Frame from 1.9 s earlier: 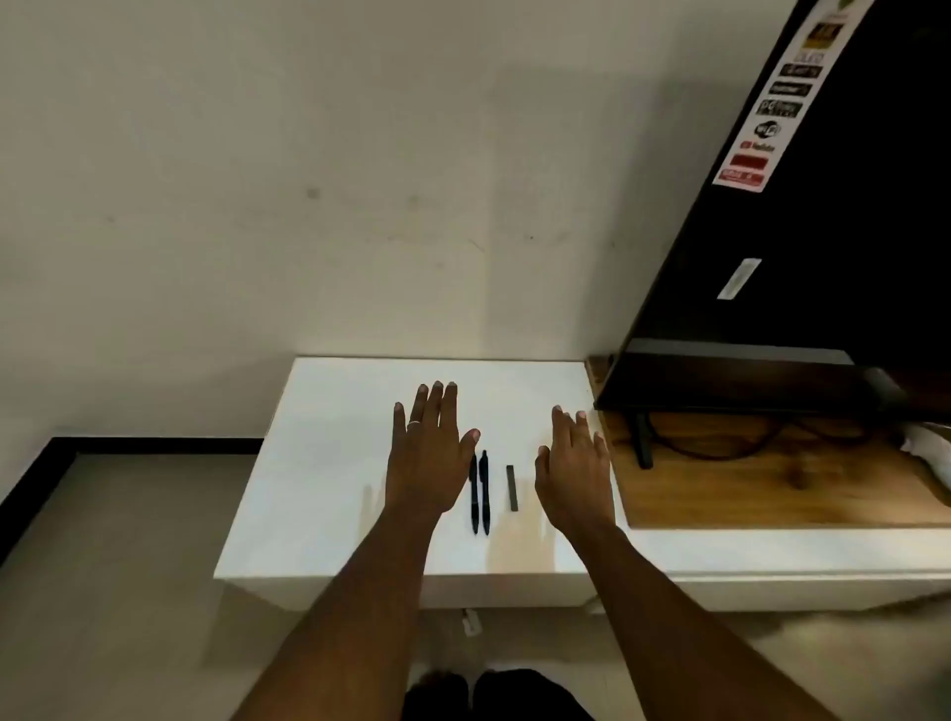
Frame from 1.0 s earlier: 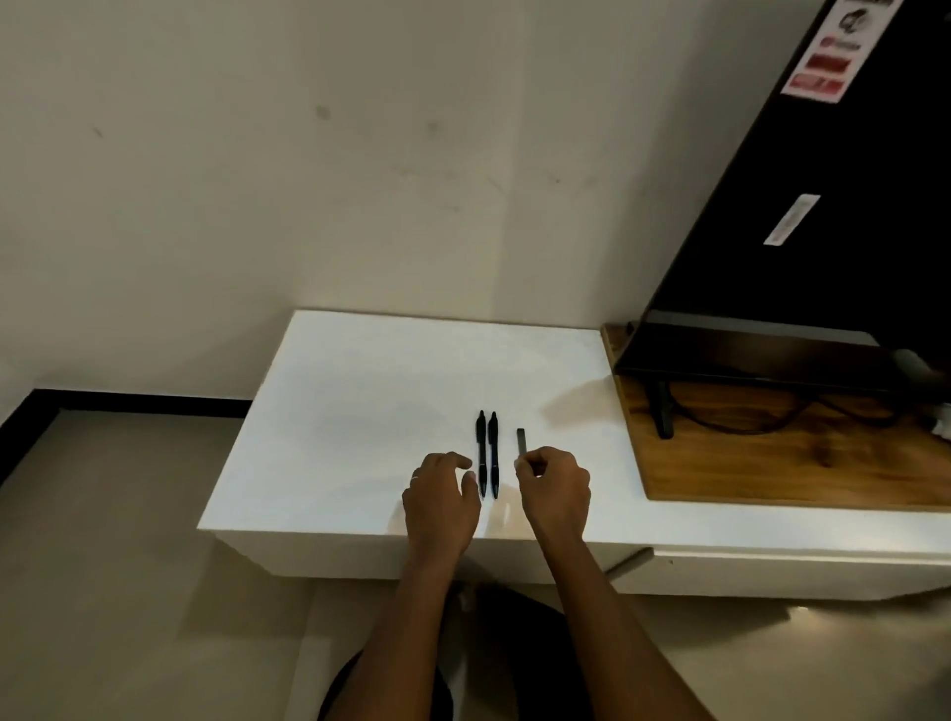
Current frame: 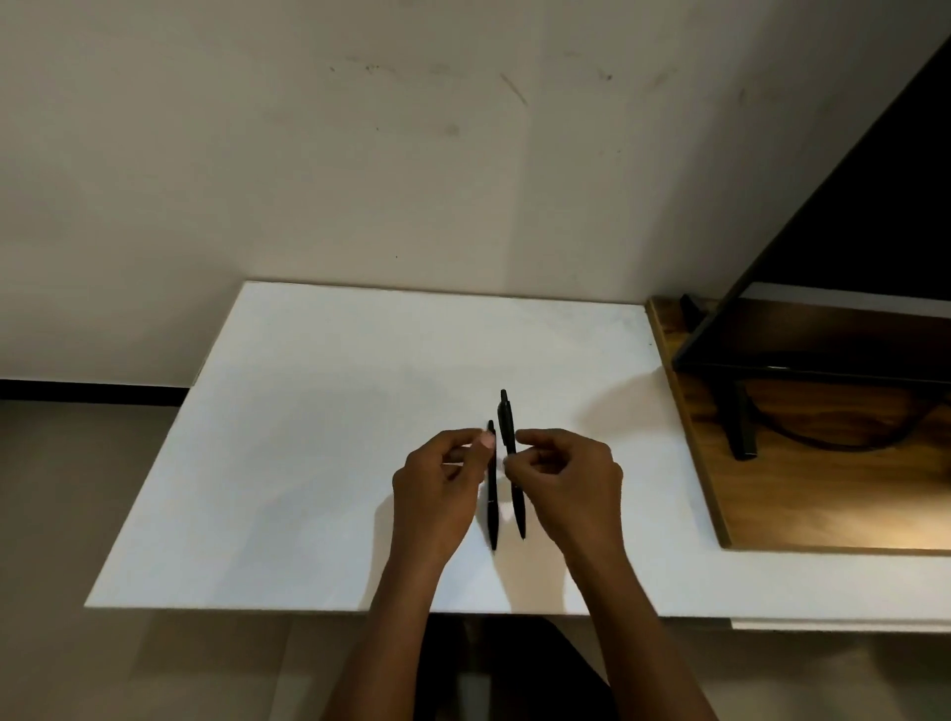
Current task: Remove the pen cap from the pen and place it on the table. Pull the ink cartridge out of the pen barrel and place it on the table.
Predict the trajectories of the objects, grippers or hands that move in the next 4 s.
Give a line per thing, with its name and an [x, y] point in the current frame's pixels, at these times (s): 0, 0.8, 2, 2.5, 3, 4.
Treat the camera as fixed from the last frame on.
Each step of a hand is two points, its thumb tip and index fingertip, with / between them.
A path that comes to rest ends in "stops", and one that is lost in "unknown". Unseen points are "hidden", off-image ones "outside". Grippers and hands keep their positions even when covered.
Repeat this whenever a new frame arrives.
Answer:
black mechanical pencil: [513, 462] [493, 460] [460, 449] [476, 452] [482, 466] [460, 454]
small black pencil cap: [504, 395] [532, 443] hidden [524, 465] stops
left hand: [483, 436]/[488, 438] [519, 454]/[526, 448] [473, 443]/[479, 435] [490, 450]/[495, 443] [502, 462]/[511, 451] [472, 450]/[482, 443]
right hand: [514, 464]/[518, 437] [535, 432]/[530, 424] [536, 464]/[521, 473] [544, 438]/[544, 427] [531, 449]/[526, 450] [523, 480]/[518, 485]

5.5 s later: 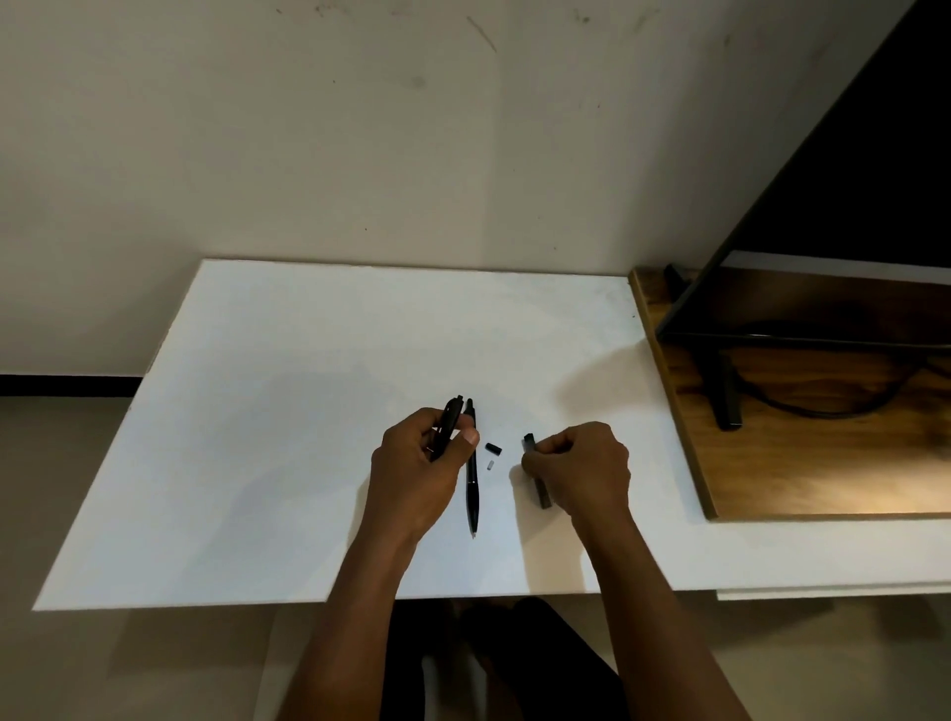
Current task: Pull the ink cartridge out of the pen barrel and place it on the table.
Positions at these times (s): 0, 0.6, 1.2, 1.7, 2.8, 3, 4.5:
black mechanical pencil: [443, 433] [448, 433] [448, 437] [436, 440] [436, 439] [421, 430] [417, 463]
slim translucent lead case: [538, 473] [501, 415] [490, 429] [484, 430] [472, 429] [466, 417] [465, 417]
small dark square lead case lid: [529, 439] [511, 391] hidden hidden hidden hidden hidden
left hand: [472, 426]/[474, 422] [489, 424]/[489, 420] [492, 431]/[490, 429] [484, 433]/[481, 428] [474, 432]/[475, 413] [470, 422]/[463, 406] [459, 426]/[464, 427]
right hand: [529, 456]/[533, 458] [501, 416]/[498, 410] [511, 420]/[505, 420] [529, 414]/[524, 419] [503, 420]/[496, 415] [501, 425]/[491, 422] [531, 398]/[521, 390]

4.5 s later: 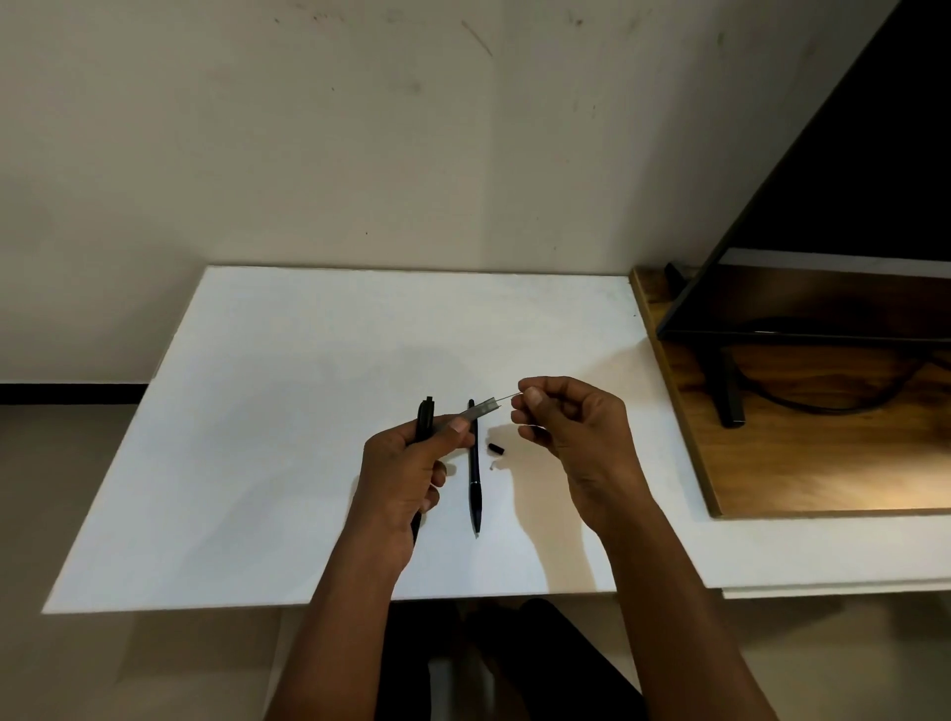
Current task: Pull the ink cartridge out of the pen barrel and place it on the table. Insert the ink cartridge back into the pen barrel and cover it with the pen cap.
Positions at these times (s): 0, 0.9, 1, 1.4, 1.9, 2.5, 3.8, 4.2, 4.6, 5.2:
black mechanical pencil: [421, 462] [447, 470] [456, 470] [447, 462] [448, 466] [464, 441] [476, 440] [477, 437] [466, 434] [461, 430]
slim translucent lead case: [468, 415] [507, 418] [520, 422] [544, 468] [538, 481] stops
thin pencil lead: [507, 397] [516, 434] [519, 436] [520, 426] [523, 413] [525, 399] [517, 407] hidden hidden hidden
left hand: [462, 425]/[467, 426] [486, 429]/[495, 429] [494, 433]/[503, 430] [486, 419]/[490, 434] [477, 413]/[492, 425] [484, 420]/[490, 413] [502, 431]/[502, 417] [499, 424]/[501, 414] [478, 413]/[479, 380] [469, 409]/[478, 384]
right hand: [534, 396]/[523, 388] [537, 414]/[526, 409] [541, 417]/[530, 411] [571, 443]/[563, 445] [560, 459]/[553, 462] [558, 393]/[562, 383] [536, 389]/[545, 376] [517, 399]/[516, 399] [551, 416]/[543, 406] [503, 460]/[492, 457]

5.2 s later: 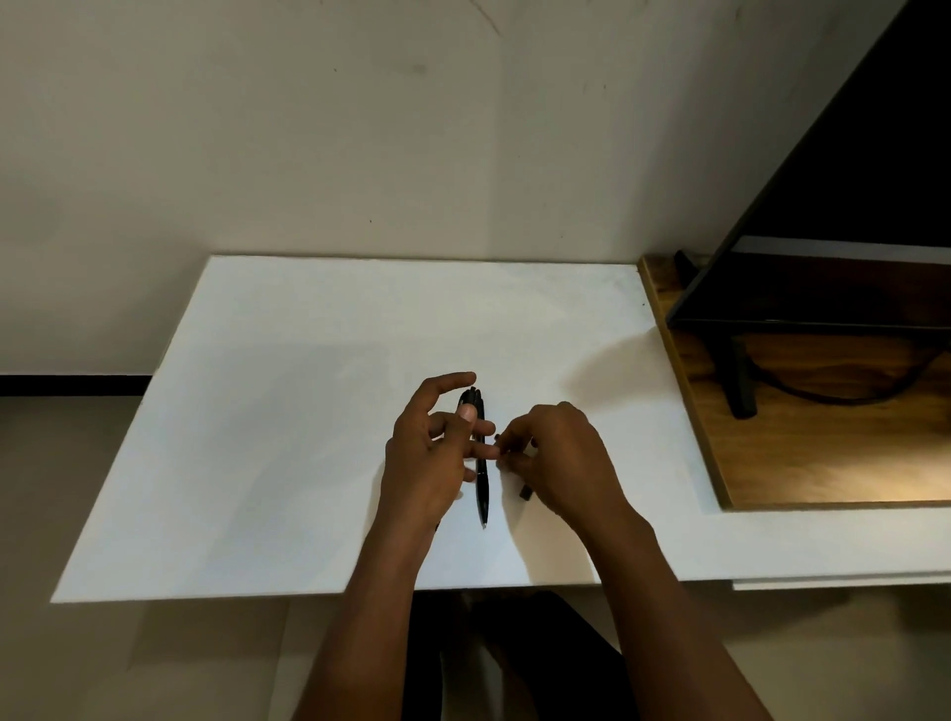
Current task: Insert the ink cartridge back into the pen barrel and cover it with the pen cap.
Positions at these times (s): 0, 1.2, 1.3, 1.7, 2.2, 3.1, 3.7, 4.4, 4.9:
black mechanical pencil: [461, 421] [465, 430] [467, 432] [470, 440] [464, 429] [464, 426] [471, 428] [473, 423] [572, 404]
small black pencil cap: [501, 441] [501, 441] [501, 441] [501, 441] [496, 437] [498, 402] [500, 406] [495, 389] [625, 355]
left hand: [468, 400]/[478, 375] [488, 426]/[490, 406] [489, 429]/[494, 409] [492, 434]/[499, 420] [478, 421]/[477, 413] [481, 418]/[478, 411] [485, 424]/[482, 414] [487, 405]/[482, 412] [494, 425]/[504, 433]
right hand: [503, 451]/[492, 448] [510, 409]/[508, 393] [516, 415]/[513, 398] [520, 423]/[517, 418] [509, 430]/[495, 430] [512, 394]/[499, 384] [510, 401]/[495, 390] [508, 387]/[497, 379] [630, 347]/[598, 351]

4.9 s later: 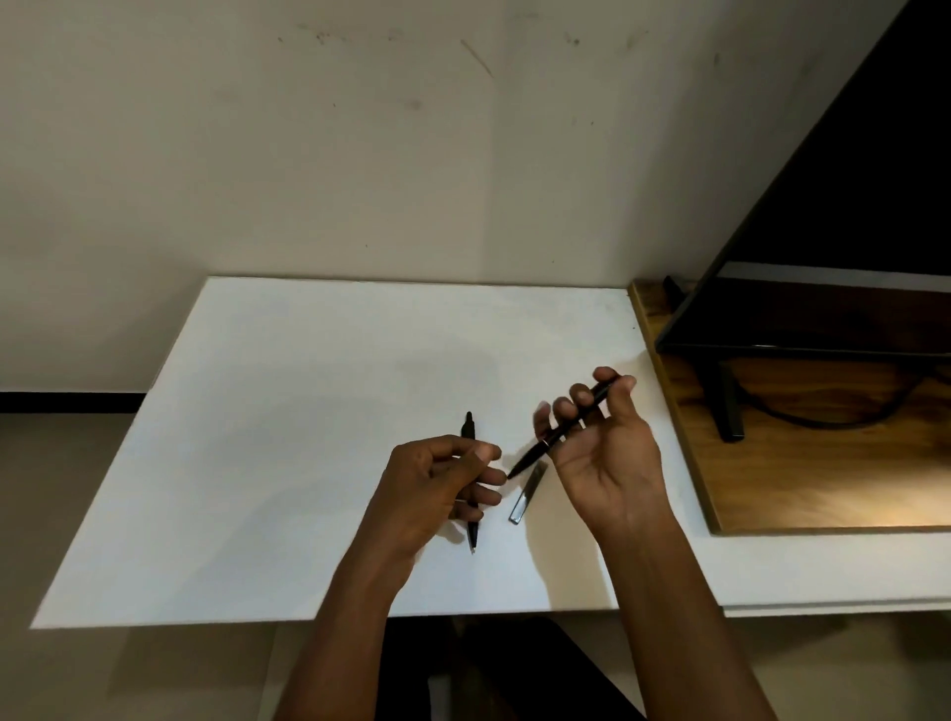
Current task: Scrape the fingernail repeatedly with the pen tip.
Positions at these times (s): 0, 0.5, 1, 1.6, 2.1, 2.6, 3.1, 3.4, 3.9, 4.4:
black mechanical pencil: [565, 427] [592, 449] [594, 445] [593, 445] [592, 444] [594, 444] stops
small black pencil cap: [615, 379] [659, 417] [664, 416] [663, 417] [662, 416] [666, 414] [670, 403] stops
left hand: [486, 447]/[497, 454] [509, 489]/[522, 489] [507, 474]/[519, 478] [505, 473]/[519, 477] [505, 475]/[519, 477] [506, 476]/[521, 477] [508, 485]/[519, 481] stops
right hand: [621, 371]/[589, 375] [642, 402]/[639, 434] [646, 397]/[642, 434] [643, 397]/[644, 434] [642, 395]/[644, 432] [649, 394]/[645, 431] [657, 382]/[645, 427] stops

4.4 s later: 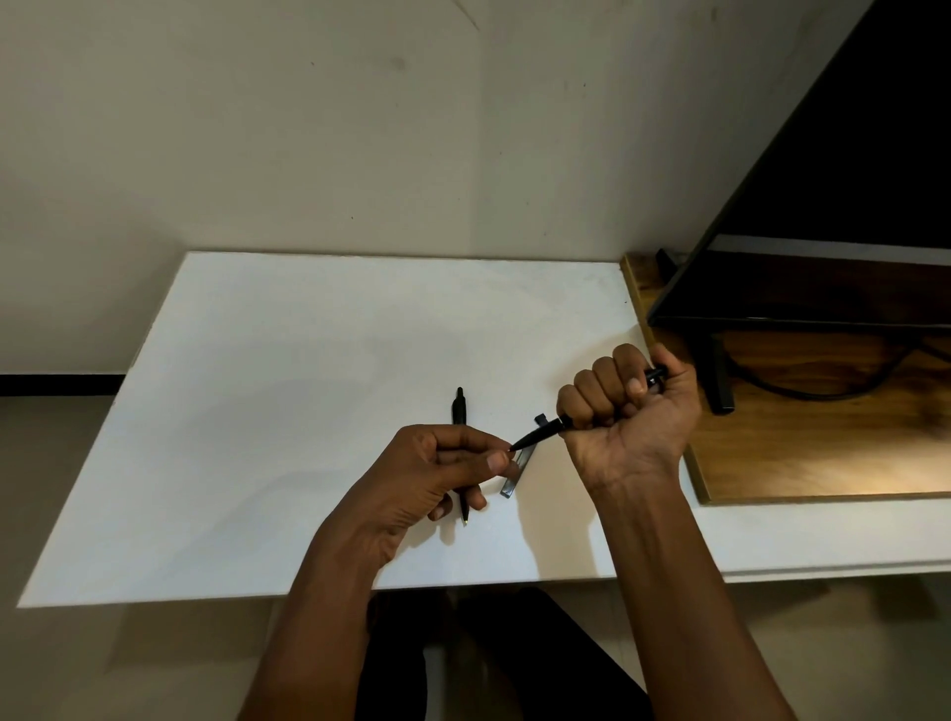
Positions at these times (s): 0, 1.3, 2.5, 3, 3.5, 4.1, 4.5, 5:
black mechanical pencil: [588, 410] [594, 408] [592, 405] [587, 386] [599, 385] [591, 407] stops
small black pencil cap: [661, 370] [665, 368] [664, 366] [646, 336] [676, 343] [661, 367] stops
left hand: [504, 456]/[510, 455] [500, 458]/[509, 456] [505, 452]/[511, 453] [497, 443]/[506, 445] [488, 439]/[499, 437] [511, 458]/[517, 450] stops
right hand: [645, 350]/[635, 397] [654, 347]/[632, 404] [652, 343]/[631, 399] [651, 316]/[601, 380] [659, 330]/[632, 385] [647, 345]/[633, 398] stops

